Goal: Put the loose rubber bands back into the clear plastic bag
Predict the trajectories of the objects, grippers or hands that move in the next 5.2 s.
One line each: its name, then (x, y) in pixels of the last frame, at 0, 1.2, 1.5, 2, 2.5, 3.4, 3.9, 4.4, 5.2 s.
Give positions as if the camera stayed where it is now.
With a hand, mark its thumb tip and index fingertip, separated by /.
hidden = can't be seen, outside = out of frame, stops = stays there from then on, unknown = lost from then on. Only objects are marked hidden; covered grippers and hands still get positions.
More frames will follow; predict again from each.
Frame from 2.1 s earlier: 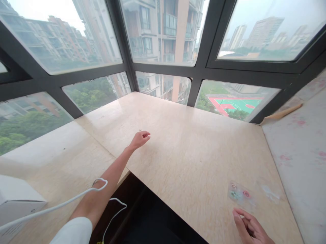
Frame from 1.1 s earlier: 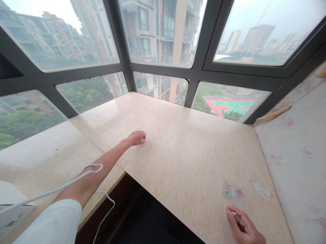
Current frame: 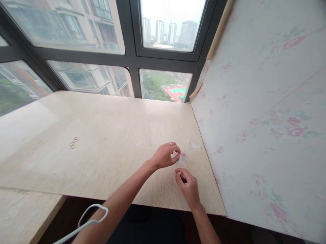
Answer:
yellow rubber band: (72, 146) (72, 146) (72, 146) (72, 146) (76, 154) (160, 149) hidden hidden hidden
left hand: (178, 155)/(180, 156) (140, 158)/(146, 156) (124, 153)/(129, 152) (121, 154)/(123, 152) unknown
right hand: (177, 173)/(174, 174) (175, 175)/(176, 175) (146, 175)/(147, 176) (71, 153)/(72, 150) (77, 155)/(78, 154) (157, 149)/(161, 149) (187, 160)/(189, 159) (190, 168)/(193, 167) (189, 169)/(192, 167)

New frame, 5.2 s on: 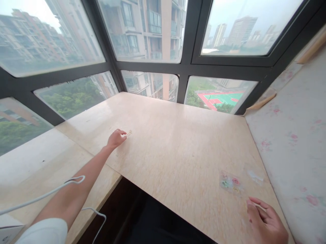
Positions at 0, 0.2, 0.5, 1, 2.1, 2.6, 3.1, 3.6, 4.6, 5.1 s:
yellow rubber band: (127, 136) (127, 136) (127, 137) (146, 137) hidden hidden hidden hidden hidden hidden
yellow rubber band: (130, 134) (130, 134) (130, 134) (130, 134) (130, 134) (130, 134) (130, 134) (130, 134) (131, 136) (152, 139)
left hand: (126, 136)/(126, 135) (127, 137)/(127, 137) (127, 137)/(127, 138) (146, 137)/(145, 137) (239, 185)/(245, 185) (191, 163)/(195, 164) (175, 163)/(177, 164) (176, 162)/(176, 161) unknown
right hand: (246, 201)/(249, 201) (246, 201)/(249, 200) (245, 201)/(249, 199) (246, 200)/(248, 199) (249, 199)/(248, 198) (253, 202)/(253, 201) (155, 143)/(157, 143) (131, 136)/(130, 133) (131, 141)/(133, 139) (153, 144)/(151, 142)

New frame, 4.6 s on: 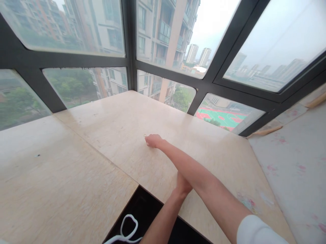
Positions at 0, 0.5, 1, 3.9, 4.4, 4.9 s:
yellow rubber band: (146, 140) (176, 148) (266, 183) hidden hidden hidden
yellow rubber band: (145, 136) (145, 136) (145, 136) (145, 135) (187, 139) (274, 186)
right hand: (147, 146)/(148, 144) (177, 154)/(175, 152) (265, 185)/(264, 187) unknown

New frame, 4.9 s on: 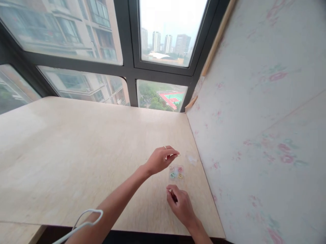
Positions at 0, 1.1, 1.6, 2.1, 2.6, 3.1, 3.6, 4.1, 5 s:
clear plastic lid: (192, 159) (192, 159) (192, 159) (188, 158) (189, 152) (179, 170) (170, 188) (167, 212) (180, 179)
left hand: (176, 155)/(179, 156) (171, 164)/(173, 165) (151, 172)/(153, 175) (150, 175)/(152, 178) (148, 177)/(150, 179) (147, 177)/(149, 179) (156, 209)/(153, 171) (160, 235)/(164, 196) (176, 193)/(175, 169)
right hand: (169, 191)/(166, 190) (171, 192)/(168, 192) (178, 191)/(176, 191) (188, 161)/(188, 148) (182, 156)/(188, 141) (182, 177)/(189, 156) (183, 186)/(174, 171) (181, 195)/(161, 188) (185, 188)/(191, 166)

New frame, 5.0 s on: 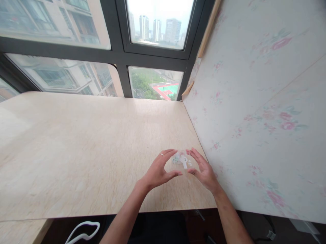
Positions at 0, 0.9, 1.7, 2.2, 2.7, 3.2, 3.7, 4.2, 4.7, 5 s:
clear plastic lid: (183, 161) (179, 156) stops
left hand: (181, 173)/(178, 152) (175, 163)/(174, 147) (175, 162)/(175, 148) (174, 162)/(174, 148) (175, 163)/(174, 148) (174, 163)/(173, 148) (176, 165)/(175, 149) stops
right hand: (189, 169)/(193, 148) (184, 163)/(187, 146) (184, 161)/(185, 147) (184, 162)/(184, 147) (184, 161)/(185, 147) (184, 162)/(185, 148) (184, 162)/(182, 150) (184, 163)/(182, 151) (185, 162)/(179, 154) (186, 160)/(181, 158)

